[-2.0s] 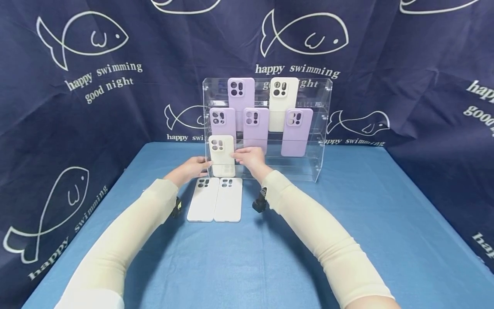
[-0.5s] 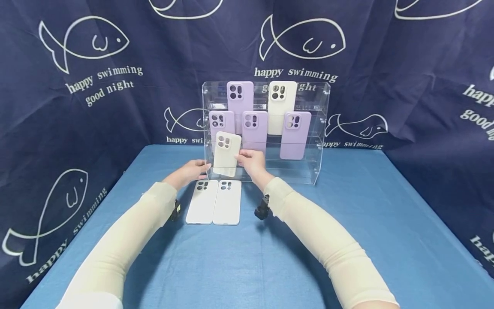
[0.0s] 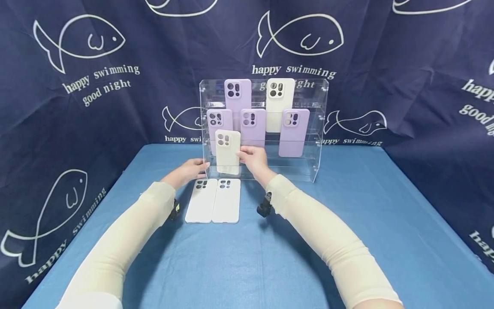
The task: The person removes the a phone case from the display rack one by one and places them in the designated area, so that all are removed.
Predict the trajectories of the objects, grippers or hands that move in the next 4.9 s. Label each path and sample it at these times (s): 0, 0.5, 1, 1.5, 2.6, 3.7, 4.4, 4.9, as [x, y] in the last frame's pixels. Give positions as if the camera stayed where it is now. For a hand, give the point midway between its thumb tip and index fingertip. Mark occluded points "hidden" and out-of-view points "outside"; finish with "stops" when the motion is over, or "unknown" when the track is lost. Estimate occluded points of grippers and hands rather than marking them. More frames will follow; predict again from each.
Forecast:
white phone case: [228, 152] [223, 146] [225, 144] [227, 148] [235, 157] [242, 168] [247, 179] [249, 187]
right hand: [241, 151] [237, 145] [239, 142] [242, 146] [251, 155] [259, 165] [263, 176] [265, 183]

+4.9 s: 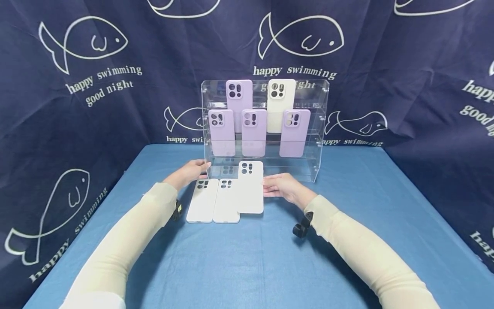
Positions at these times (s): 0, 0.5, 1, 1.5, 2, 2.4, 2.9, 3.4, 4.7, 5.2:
white phone case: [250, 187] [251, 190] [252, 194] [253, 198] [252, 199] [251, 199] [249, 200] [246, 200] stops
white phone case: [227, 200] [227, 200] [227, 200] [227, 200] [226, 200] [225, 200] [224, 199] [220, 199] stops
white phone case: [203, 200] [203, 200] [203, 200] [203, 200] [202, 200] [201, 200] [199, 200] [196, 200] stops
right hand: [266, 183] [267, 186] [266, 190] [267, 193] [266, 194] [266, 194] [264, 195] [260, 195] [260, 192] [262, 187]

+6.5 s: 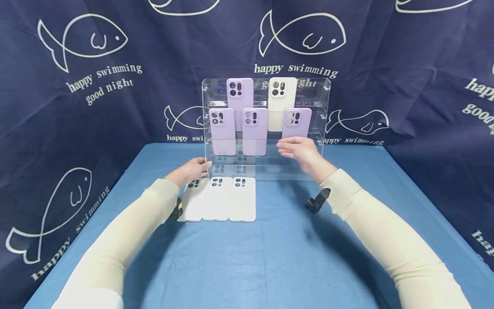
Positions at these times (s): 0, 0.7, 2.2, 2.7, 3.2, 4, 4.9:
purple phone case: [296, 130] [296, 130] [295, 132] [295, 132] [295, 132] [294, 124] [297, 108]
right hand: [284, 143] [305, 122] [310, 128] [310, 129] [310, 130] [311, 121] [314, 105]

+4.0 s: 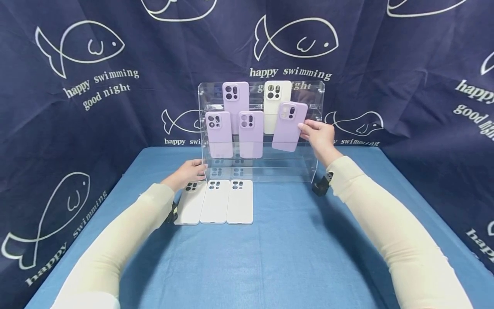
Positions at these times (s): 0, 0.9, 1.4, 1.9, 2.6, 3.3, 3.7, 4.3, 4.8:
purple phone case: [289, 126] [292, 111] [293, 115] [290, 121] [287, 133] [280, 155] [277, 171] [274, 185] [271, 192]
right hand: [306, 123] [308, 108] [309, 113] [306, 118] [303, 129] [298, 150] [294, 165] [289, 178] [285, 185]

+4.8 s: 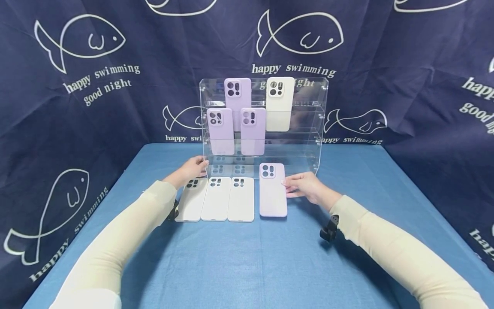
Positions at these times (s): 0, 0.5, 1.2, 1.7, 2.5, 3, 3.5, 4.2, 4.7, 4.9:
purple phone case: [272, 190] [271, 197] [267, 198] stops
right hand: [287, 184] [284, 189] [281, 191] [280, 192] [278, 193] [278, 193] [278, 193] [279, 192] [281, 185] [282, 178]

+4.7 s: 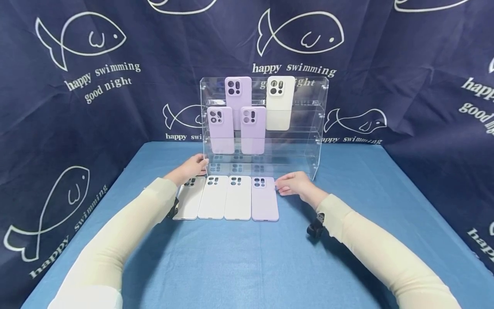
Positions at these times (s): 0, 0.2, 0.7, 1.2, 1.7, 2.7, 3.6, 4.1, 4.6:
right hand: [281, 184] [281, 177] [281, 169] [284, 147] [281, 128] [273, 118] [269, 123] stops

